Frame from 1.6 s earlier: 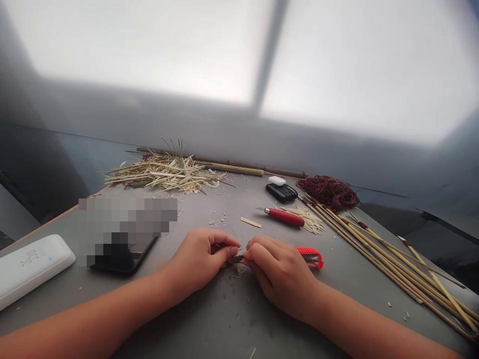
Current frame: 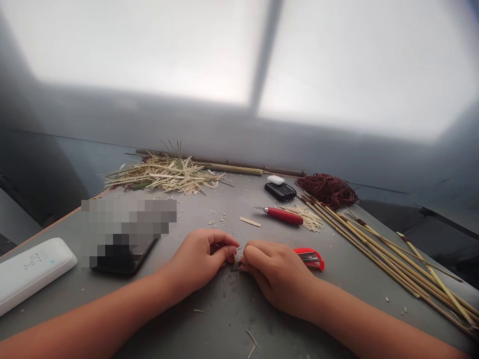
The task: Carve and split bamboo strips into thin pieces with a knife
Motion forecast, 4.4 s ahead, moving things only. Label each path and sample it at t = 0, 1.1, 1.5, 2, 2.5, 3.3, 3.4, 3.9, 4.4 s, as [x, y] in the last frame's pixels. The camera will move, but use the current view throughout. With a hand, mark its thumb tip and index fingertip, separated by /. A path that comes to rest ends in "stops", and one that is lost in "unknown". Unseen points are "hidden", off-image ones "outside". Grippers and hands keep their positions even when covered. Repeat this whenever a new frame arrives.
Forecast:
red snap-off utility knife: [301, 257] [311, 247] [304, 250] [296, 247] [281, 235] [284, 236] [285, 238] [291, 243] [293, 245]
left hand: [238, 250]/[241, 251] [229, 247]/[234, 250] [229, 263]/[237, 263] [231, 256]/[237, 252] [234, 248]/[241, 249] stops
right hand: [246, 258]/[250, 275] [258, 249]/[254, 254] [251, 256]/[246, 260] [245, 260]/[243, 266] [248, 258]/[240, 271] [244, 251]/[241, 257] [242, 254]/[242, 261] [244, 252]/[239, 256] [245, 250]/[243, 265]

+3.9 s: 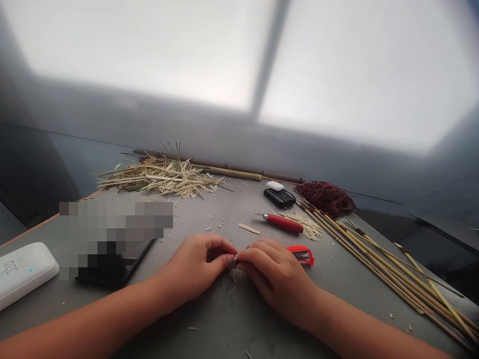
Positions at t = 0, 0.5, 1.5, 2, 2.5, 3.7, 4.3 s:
red snap-off utility knife: [294, 254] [296, 257] [297, 256] [298, 256] [298, 258] [301, 264] [303, 265]
left hand: [237, 258]/[240, 261] [237, 258]/[239, 259] [220, 262]/[237, 272] [225, 260]/[238, 266] [239, 260]/[240, 254] [239, 259]/[236, 254] [240, 259]/[236, 255]
right hand: [244, 262]/[239, 267] [245, 260]/[243, 276] [249, 265]/[244, 277] [248, 261]/[245, 273] [247, 264]/[246, 277] [248, 261]/[247, 279] [249, 263]/[248, 282]

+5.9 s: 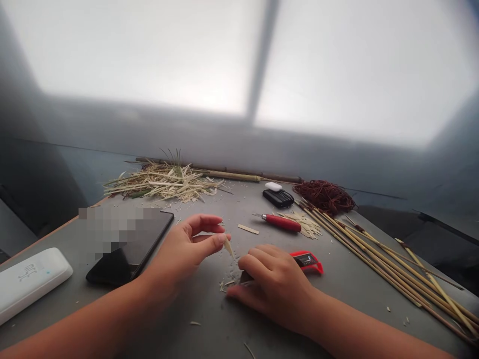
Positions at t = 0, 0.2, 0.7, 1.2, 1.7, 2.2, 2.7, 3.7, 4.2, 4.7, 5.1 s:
red snap-off utility knife: [299, 260] [298, 255] [297, 256] [293, 259] [294, 255] [295, 254] [286, 269] [268, 267] [272, 260] [268, 268] [269, 263]
short flat bamboo strip: [228, 245] [230, 249] [238, 266] [254, 240] [256, 238] [238, 265] [235, 259] [235, 279] [235, 272] [230, 279] [230, 270]
left hand: [232, 232]/[222, 222] [233, 236]/[223, 226] [243, 251]/[235, 245] unknown
right hand: [229, 288]/[246, 280] [236, 290]/[247, 272] [236, 286]/[245, 274] [262, 244]/[264, 253] [263, 241]/[265, 250] [250, 278]/[243, 269] [267, 261]/[254, 270] [253, 275]/[248, 284] [255, 256]/[252, 262] [248, 275]/[242, 281] [245, 267]/[240, 274]

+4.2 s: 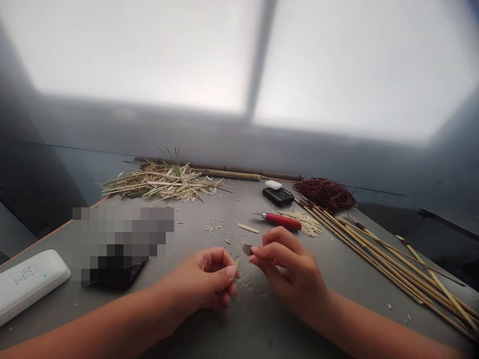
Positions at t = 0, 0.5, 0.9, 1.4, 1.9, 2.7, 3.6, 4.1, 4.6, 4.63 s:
red snap-off utility knife: [273, 259] [269, 267] [270, 262] [269, 264] [282, 240] [283, 273] [273, 259] [272, 261] [271, 268] [270, 268]
short flat bamboo strip: [236, 271] [231, 278] [230, 269] [232, 272] [246, 301] [247, 258] [237, 265] [236, 255] [240, 269] [241, 270]
left hand: [254, 268]/[232, 277] [256, 272]/[235, 274] [254, 264]/[231, 268] [254, 265]/[235, 268] [259, 293]/[239, 300] [235, 240]/[233, 238] [244, 244]/[230, 249] [249, 256]/[237, 266] [247, 278]/[236, 283] [247, 281]/[236, 285]
right hand: [255, 255]/[253, 261] [249, 274]/[243, 281] [246, 266]/[241, 274] [248, 271]/[243, 277] [261, 244]/[262, 254] [264, 264]/[260, 275] [255, 281]/[248, 277] [259, 268]/[245, 271] [260, 279]/[251, 292] [259, 280]/[252, 294]

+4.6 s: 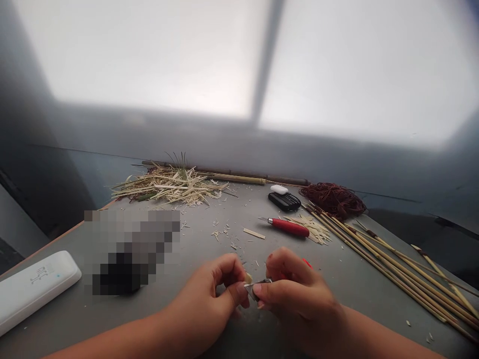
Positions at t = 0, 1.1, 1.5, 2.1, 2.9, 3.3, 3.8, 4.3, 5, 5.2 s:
red snap-off utility knife: [278, 277] [285, 273] [279, 271] [286, 279] [280, 273] [283, 272] [280, 281] [274, 287] [276, 278] [279, 278]
short flat bamboo strip: [248, 278] [247, 273] [245, 269] [253, 276] [248, 267] [249, 267] [248, 282] [250, 287] [242, 263] [243, 262]
left hand: [254, 289]/[243, 293] [268, 279]/[241, 285] [259, 273]/[243, 282] [262, 282]/[251, 291] [262, 274]/[247, 275] [257, 270]/[246, 274] [256, 289]/[240, 290] [257, 299]/[242, 295] [252, 263]/[240, 271] [255, 266]/[242, 272]
right hand: [267, 289]/[260, 304] [261, 282]/[259, 296] [263, 294]/[253, 266] [268, 274]/[254, 272] [268, 286]/[257, 283] [266, 281]/[251, 281] [273, 292]/[253, 301] [270, 295]/[250, 308] [266, 280]/[247, 265] [266, 282]/[251, 272]

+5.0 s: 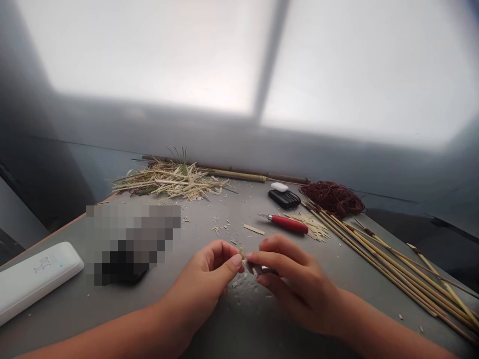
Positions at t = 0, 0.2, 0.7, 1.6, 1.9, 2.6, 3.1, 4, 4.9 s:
red snap-off utility knife: [277, 271] [279, 271] [280, 270] [272, 262] [275, 262] [277, 267] [277, 265] [273, 274] [268, 263]
short flat bamboo strip: [243, 256] [244, 256] [248, 266] [246, 272] [246, 261] [249, 266] [250, 265] [252, 274] [242, 267]
left hand: [253, 256]/[241, 265] [256, 259]/[243, 265] [258, 271]/[246, 276] [264, 266]/[240, 272] [256, 261]/[243, 268] [256, 268]/[244, 275] [256, 268]/[245, 274] [267, 281]/[248, 283] [256, 259]/[238, 270]
right hand: [266, 273]/[249, 258] [267, 274]/[252, 265] [269, 280]/[261, 288] [265, 267]/[255, 276] [268, 263]/[258, 266] [271, 280]/[257, 287] [270, 280]/[256, 286] [269, 288]/[258, 300] [259, 264]/[244, 272]

